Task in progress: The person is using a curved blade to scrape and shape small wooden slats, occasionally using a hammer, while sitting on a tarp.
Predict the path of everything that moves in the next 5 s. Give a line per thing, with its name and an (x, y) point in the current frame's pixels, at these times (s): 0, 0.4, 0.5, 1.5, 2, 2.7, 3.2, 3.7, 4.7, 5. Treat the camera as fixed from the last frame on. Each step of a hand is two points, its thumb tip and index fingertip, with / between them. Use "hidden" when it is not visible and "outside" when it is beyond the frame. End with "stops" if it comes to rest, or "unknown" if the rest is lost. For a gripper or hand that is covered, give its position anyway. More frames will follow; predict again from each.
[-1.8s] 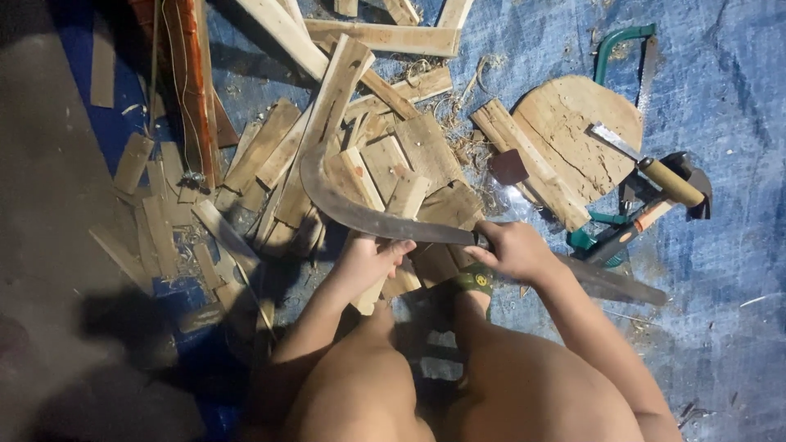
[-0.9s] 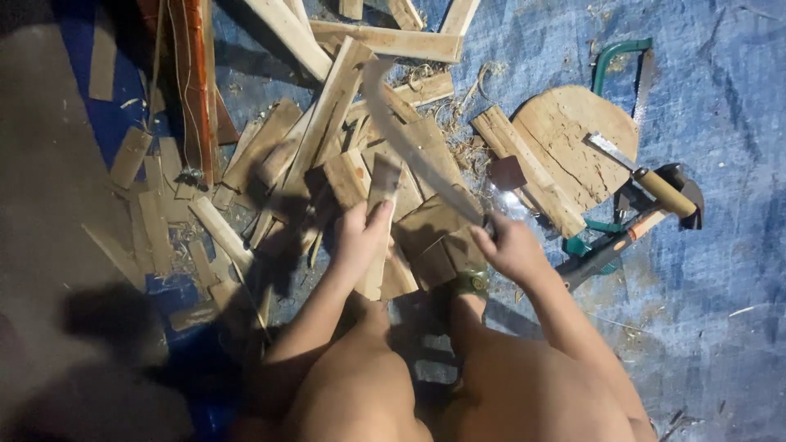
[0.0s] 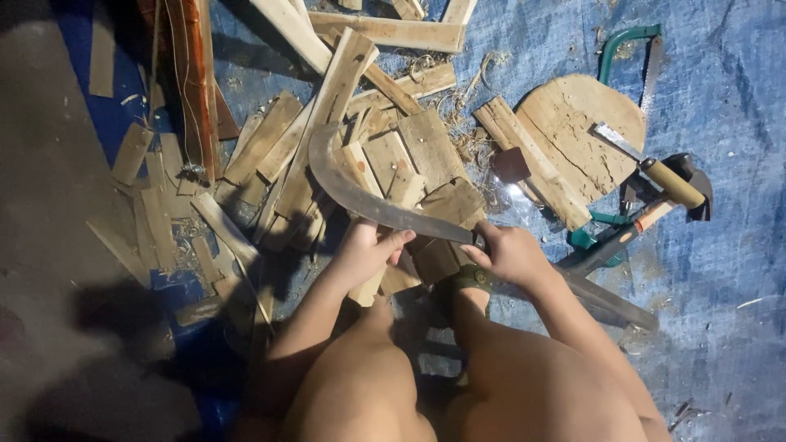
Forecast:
curved billhook blade with long handle: (469, 237) (465, 229) (466, 227) (471, 226) (482, 219) (491, 219) (496, 215) (497, 208) (519, 225) (522, 215)
short pale wooden slat: (387, 239) (388, 236) (388, 235) (389, 232) (396, 207) (417, 188) (424, 184) (433, 175) (433, 180) (430, 182)
left hand: (413, 232)/(407, 225) (406, 212)/(403, 215) (401, 210)/(401, 215) (405, 214)/(401, 213) (390, 210)/(401, 187) (418, 184)/(425, 169) (418, 143)/(434, 163) (444, 186)/(433, 169) (413, 178)/(420, 172) (407, 184)/(411, 178)
right hand: (468, 249)/(481, 237) (459, 241)/(478, 231) (457, 235)/(482, 229) (462, 226)/(483, 221) (473, 225)/(484, 235) (477, 221)/(482, 242) (478, 217)/(478, 238) (481, 211)/(477, 225) (487, 229)/(493, 241) (494, 221)/(497, 237)

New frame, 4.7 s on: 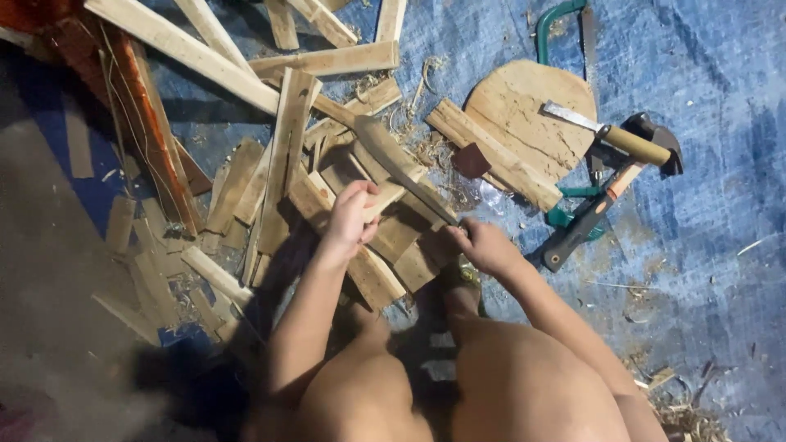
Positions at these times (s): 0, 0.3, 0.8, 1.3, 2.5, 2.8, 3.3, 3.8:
curved billhook blade with long handle: (454, 223) (463, 212) (452, 223) (454, 217) (453, 195) (450, 194) (404, 216) (404, 216)
short pale wooden slat: (388, 194) (387, 196) (375, 202) (386, 202) (342, 198) (318, 189) (363, 209) (400, 221)
left hand: (369, 197)/(375, 190) (365, 204)/(368, 197) (361, 208)/(363, 198) (374, 215)/(376, 203) (344, 256)/(324, 206) (343, 247)/(345, 230) (361, 256)/(363, 249) (386, 265)/(386, 245)
right hand: (452, 230)/(464, 239) (461, 219)/(470, 234) (457, 230)/(465, 240) (453, 222)/(461, 240) (466, 192)/(485, 198) (464, 197)/(484, 202) (443, 169)/(450, 152) (423, 179)/(415, 162)

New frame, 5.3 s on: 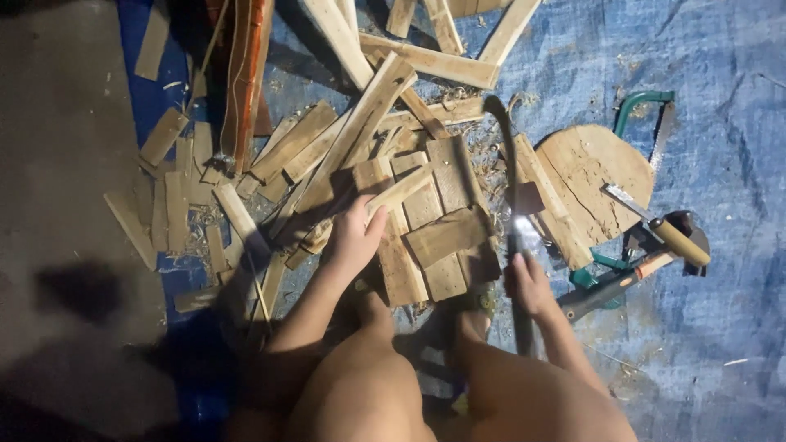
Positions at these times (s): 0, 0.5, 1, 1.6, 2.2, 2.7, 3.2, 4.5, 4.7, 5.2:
curved billhook blade with long handle: (516, 246) (461, 255) (471, 255) (479, 251) (491, 254) (469, 262) (475, 263) (499, 249) (498, 247) (480, 251)
short pale wooden slat: (395, 194) (410, 196) (413, 194) (416, 196) (418, 204) (416, 202) (415, 203) (388, 201) (307, 154) (290, 188)
left hand: (387, 212)/(381, 204) (390, 210)/(388, 216) (402, 210)/(390, 210) (405, 214)/(392, 212) (410, 224)/(395, 219) (408, 224)/(395, 218) (404, 222)/(393, 220) (362, 213)/(364, 219) (294, 186)/(293, 189) (297, 231)/(284, 211)
right hand: (515, 257)/(510, 262) (462, 275)/(470, 271) (471, 277)/(483, 271) (470, 267)/(478, 263) (480, 265)/(487, 265) (467, 279)/(470, 280) (468, 280)/(474, 278) (490, 260)/(494, 266) (493, 258)/(497, 265) (485, 287)/(485, 267)

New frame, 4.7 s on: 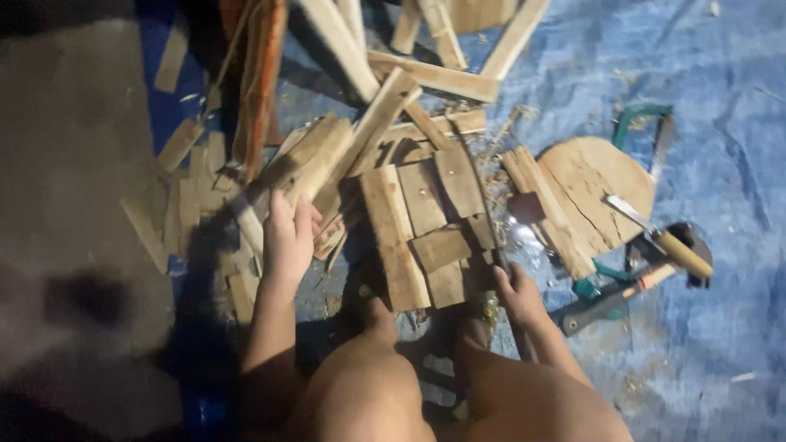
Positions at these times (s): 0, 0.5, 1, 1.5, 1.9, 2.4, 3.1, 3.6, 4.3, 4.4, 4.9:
curved billhook blade with long handle: (500, 258) (499, 262) (493, 258) (497, 261) (499, 259) (492, 274) (479, 282) (486, 277) (491, 274) (484, 275) (489, 268)
short pale wooden slat: (314, 169) (299, 203) (312, 213) stops
yellowish-brown wooden slat: (292, 153) (292, 153) (292, 153) (292, 153) (312, 142) (322, 148) (431, 208) (430, 215) (428, 216) (425, 221) (437, 215)
left hand: (302, 200)/(301, 203) (305, 244)/(294, 225) (295, 239)/(287, 239) (274, 185)/(271, 195) (289, 174)/(290, 180) (288, 181)/(265, 169) (406, 229)/(398, 213) (415, 235)/(402, 220) (420, 233)/(411, 220) stops
right hand: (498, 270)/(501, 277) (490, 299)/(490, 280) (494, 298)/(496, 278) (484, 300)/(487, 283) (486, 296)/(485, 285) (491, 292)/(491, 292) (481, 300)/(483, 296) (485, 288)/(489, 295) (487, 286)/(494, 292) (484, 289)/(492, 291) (488, 281)/(496, 287)

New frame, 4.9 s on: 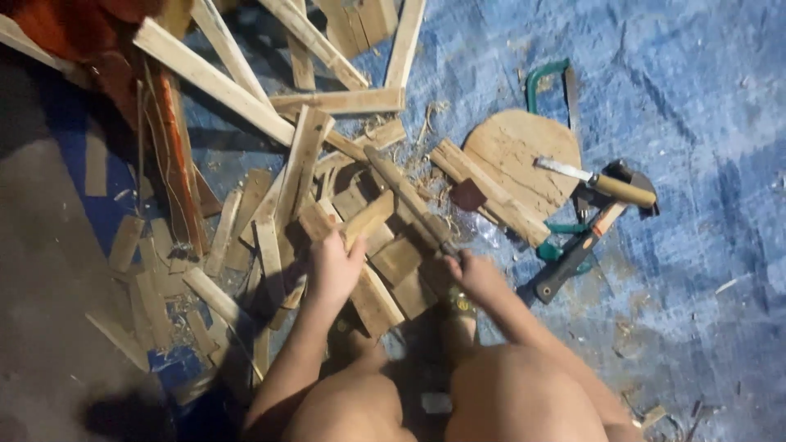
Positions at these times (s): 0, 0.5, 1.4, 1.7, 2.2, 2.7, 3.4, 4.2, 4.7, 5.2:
curved billhook blade with long handle: (447, 248) (450, 241) (443, 240) (446, 242) (448, 242) (444, 230) (445, 226) (441, 232) (430, 239) (441, 234)
right hand: (449, 261)/(461, 263) (453, 251)/(465, 258) (442, 249)/(455, 258) (446, 253)/(458, 258) (443, 251)/(463, 256) (437, 241)/(457, 246) (442, 236)/(454, 239) (438, 241)/(451, 245) (432, 249)/(446, 255) (439, 243)/(454, 250)

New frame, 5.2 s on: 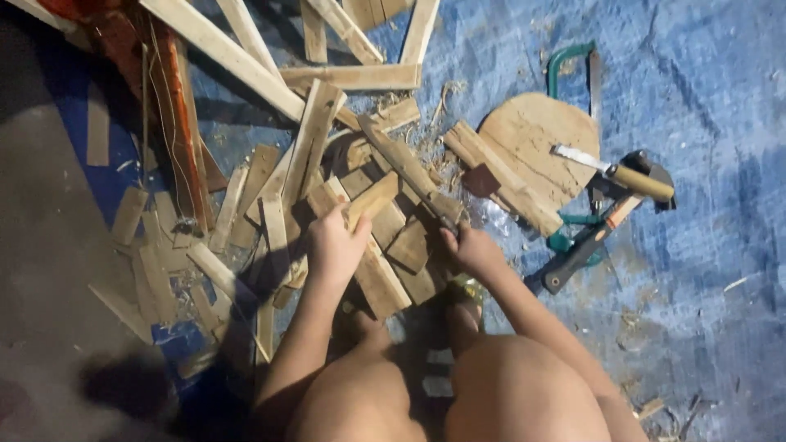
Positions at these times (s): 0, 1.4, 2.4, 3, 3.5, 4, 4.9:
yellowish-brown wooden slat: (372, 200) (374, 205) (367, 218) (362, 220) (363, 220) (371, 220) (376, 222)
left hand: (367, 217)/(351, 209) (374, 197)/(381, 190) (373, 229)/(348, 236) (374, 232)/(350, 246) (367, 226)/(356, 248) (389, 221)/(368, 243) (379, 237)/(368, 214)

